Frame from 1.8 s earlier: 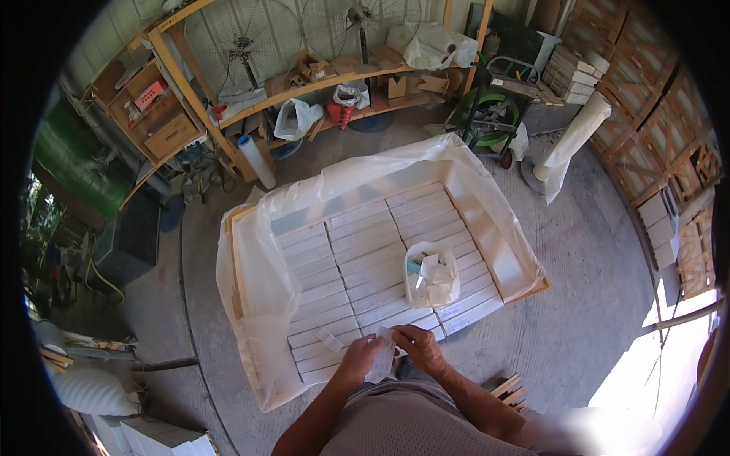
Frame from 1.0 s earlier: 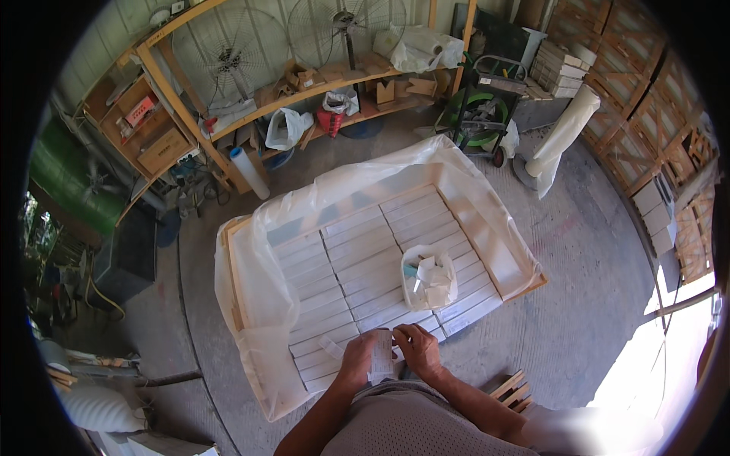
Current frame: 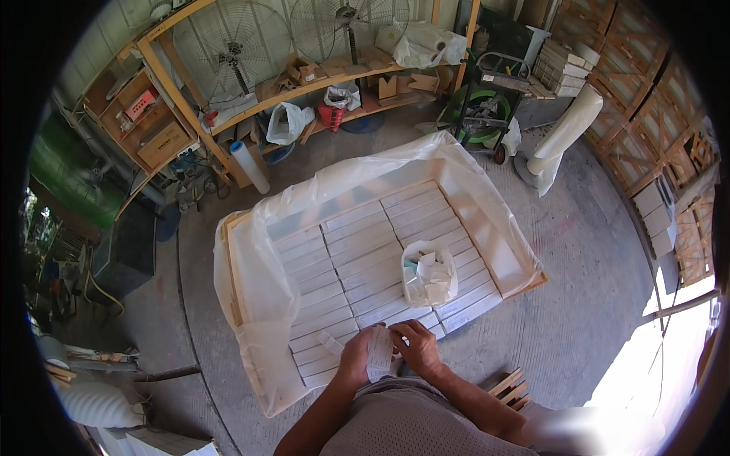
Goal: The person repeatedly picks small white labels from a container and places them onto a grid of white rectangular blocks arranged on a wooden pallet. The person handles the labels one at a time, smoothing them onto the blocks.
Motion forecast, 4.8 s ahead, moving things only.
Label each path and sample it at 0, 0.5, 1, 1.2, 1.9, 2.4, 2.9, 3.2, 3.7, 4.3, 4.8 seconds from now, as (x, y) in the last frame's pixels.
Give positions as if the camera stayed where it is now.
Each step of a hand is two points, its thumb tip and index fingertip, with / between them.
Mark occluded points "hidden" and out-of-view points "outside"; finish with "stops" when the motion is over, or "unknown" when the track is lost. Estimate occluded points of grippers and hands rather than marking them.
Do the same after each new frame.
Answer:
small stack of white labels: (379, 355) (375, 365) (374, 372) (375, 373) hidden hidden hidden hidden hidden hidden hidden
white printed label: hidden (392, 341) (388, 349) (385, 347) (380, 352) (380, 353) (383, 350) (383, 350) (383, 347) (408, 351) (483, 312)
left hand: (369, 329)/(385, 328) (376, 332)/(388, 326) (384, 335)/(390, 336) (384, 336)/(390, 336) (382, 343)/(381, 338) (383, 344)/(378, 338) (385, 341)/(383, 341) (384, 340)/(385, 341) (384, 342)/(385, 344) (398, 340)/(398, 337) (404, 309)/(403, 312)
right hand: (395, 334)/(394, 326) (408, 327)/(407, 326) (399, 333)/(401, 326) (402, 328)/(397, 326) (395, 339)/(392, 341) (396, 340)/(392, 341) (393, 339)/(393, 334) (395, 340)/(396, 333) (393, 341)/(395, 335) (405, 336)/(404, 335) (484, 313)/(478, 315)

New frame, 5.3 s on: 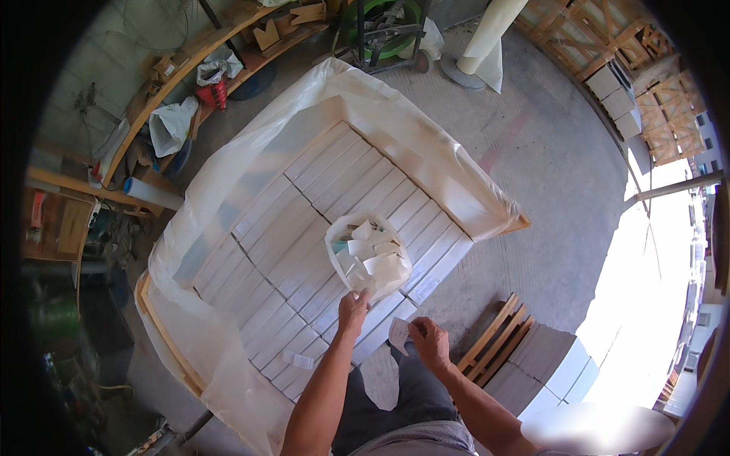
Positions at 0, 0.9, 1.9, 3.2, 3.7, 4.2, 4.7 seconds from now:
small stack of white labels: hidden hidden hidden (320, 378) (336, 416) hidden hidden
white printed label: (398, 334) (297, 291) (285, 273) (290, 287) stops
left hand: (368, 292)/(366, 302) (290, 299)/(294, 303) (277, 281)/(267, 285) (303, 356)/(329, 356) (329, 386)/(337, 375) (326, 399)/(332, 388) (323, 400)/(324, 389)
right hand: (411, 326)/(414, 325) (311, 282)/(317, 282) (300, 265)/(304, 263) (325, 361)/(323, 354) (345, 382)/(340, 382) (338, 400)/(335, 393) (335, 402)/(335, 392)

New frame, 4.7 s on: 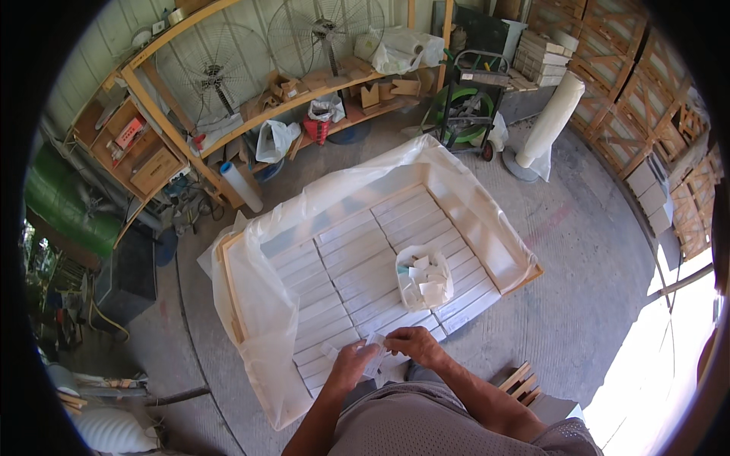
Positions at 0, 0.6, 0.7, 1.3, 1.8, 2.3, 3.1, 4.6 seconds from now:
white printed label: (375, 351) (380, 347) (381, 348) (376, 345) (410, 346) (438, 324) (420, 330) (347, 270)
left hand: (376, 346)/(374, 346) (381, 348)/(378, 350) (379, 347)/(379, 350) (377, 346)/(377, 346) (378, 338)/(386, 340) (401, 329)/(399, 331) (416, 316)/(409, 327) (336, 271)/(334, 275)
right hand: (389, 342)/(387, 342) (390, 344)/(391, 338) (391, 343)/(389, 339) (386, 344)/(388, 337) (403, 333)/(401, 333) (446, 320)/(443, 324) (430, 326)/(433, 326) (355, 266)/(359, 268)

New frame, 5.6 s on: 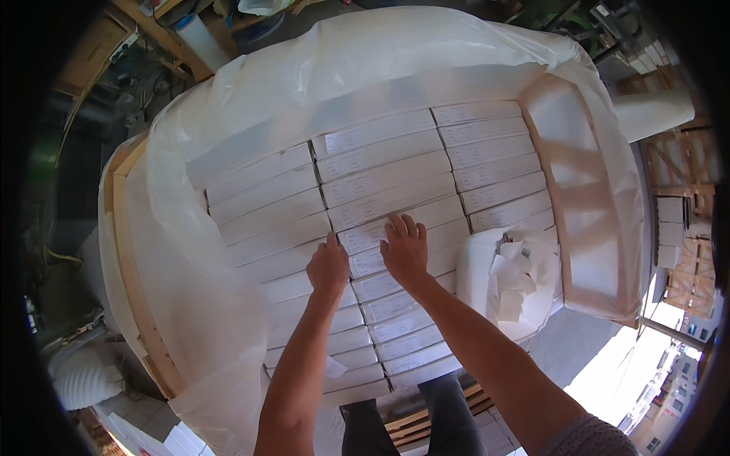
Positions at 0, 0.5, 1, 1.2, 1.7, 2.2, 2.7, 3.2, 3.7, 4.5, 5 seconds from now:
left hand: (339, 247)/(331, 232) (376, 387)/(400, 386) outside outside outside outside outside outside outside outside outside
right hand: (386, 240)/(389, 225) (392, 411)/(394, 400) outside outside outside outside outside outside outside outside outside

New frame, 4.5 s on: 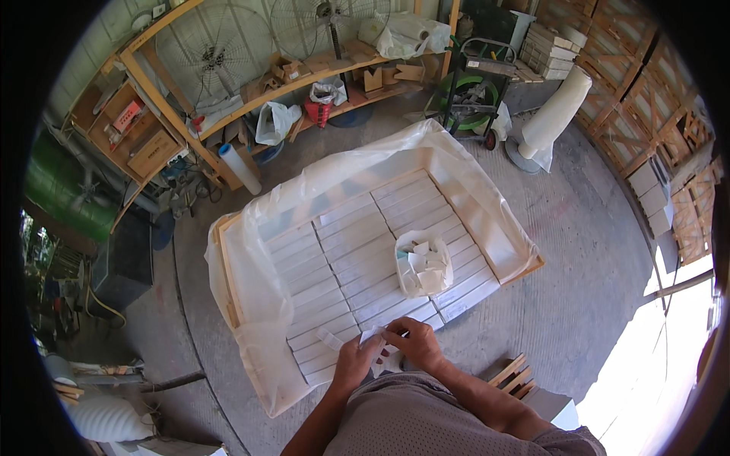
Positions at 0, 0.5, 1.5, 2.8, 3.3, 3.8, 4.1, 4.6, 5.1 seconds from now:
white printed label: (374, 337) (401, 348) (443, 338) (329, 383) (327, 381) (326, 382) (315, 374) (325, 381) (318, 377)
white label backing paper: hidden (376, 333) (408, 280) hidden hidden hidden hidden hidden hidden
left hand: (376, 337)/(384, 340) (386, 334)/(391, 338) (416, 281)/(409, 285) (318, 383)/(316, 385) (316, 382)/(315, 385) (334, 387)/(329, 387) (335, 404)/(334, 405) (331, 408)/(335, 413) (327, 393)/(333, 395)
right hand: (388, 334)/(391, 330) (398, 331)/(398, 331) (453, 334)/(453, 336) (339, 384)/(341, 384) (336, 384)/(338, 383) (341, 384)/(342, 383) (324, 367)/(327, 367) (332, 379)/(337, 383) (327, 373)/(329, 376)

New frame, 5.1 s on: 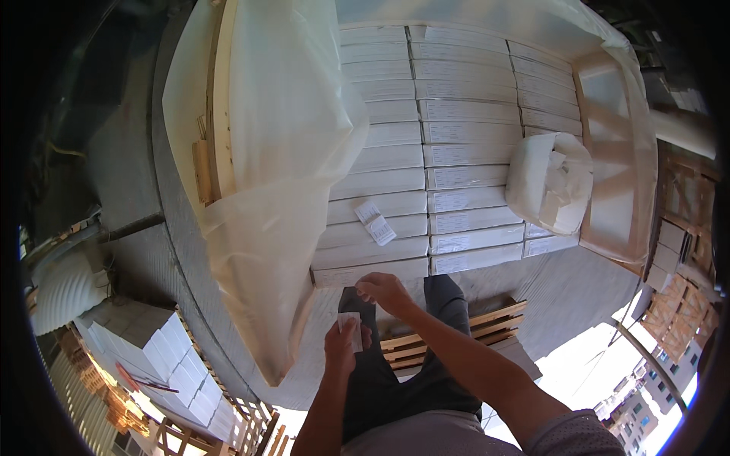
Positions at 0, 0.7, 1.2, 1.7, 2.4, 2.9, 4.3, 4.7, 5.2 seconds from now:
small stack of white labels: (350, 332) (435, 374) hidden hidden hidden hidden hidden hidden hidden
white printed label: hidden hidden (490, 372) (505, 368) (521, 380) (538, 375) (481, 296) (378, 280) (336, 260)
left hand: (352, 319)/(358, 321) (453, 357)/(457, 353) (502, 383)/(497, 376) (519, 386)/(505, 379) (528, 391)/(520, 378) (539, 376)/(533, 355) (469, 305)/(465, 314) (359, 287)/(362, 294) (320, 263)/(316, 265)
right hand: (359, 285)/(357, 287) (466, 348)/(446, 340) (514, 372)/(501, 354) (511, 366)/(510, 346) (535, 377)/(539, 358) (541, 362)/(532, 346) (506, 292)/(502, 290) (402, 284)/(397, 278) (353, 274)/(352, 267)

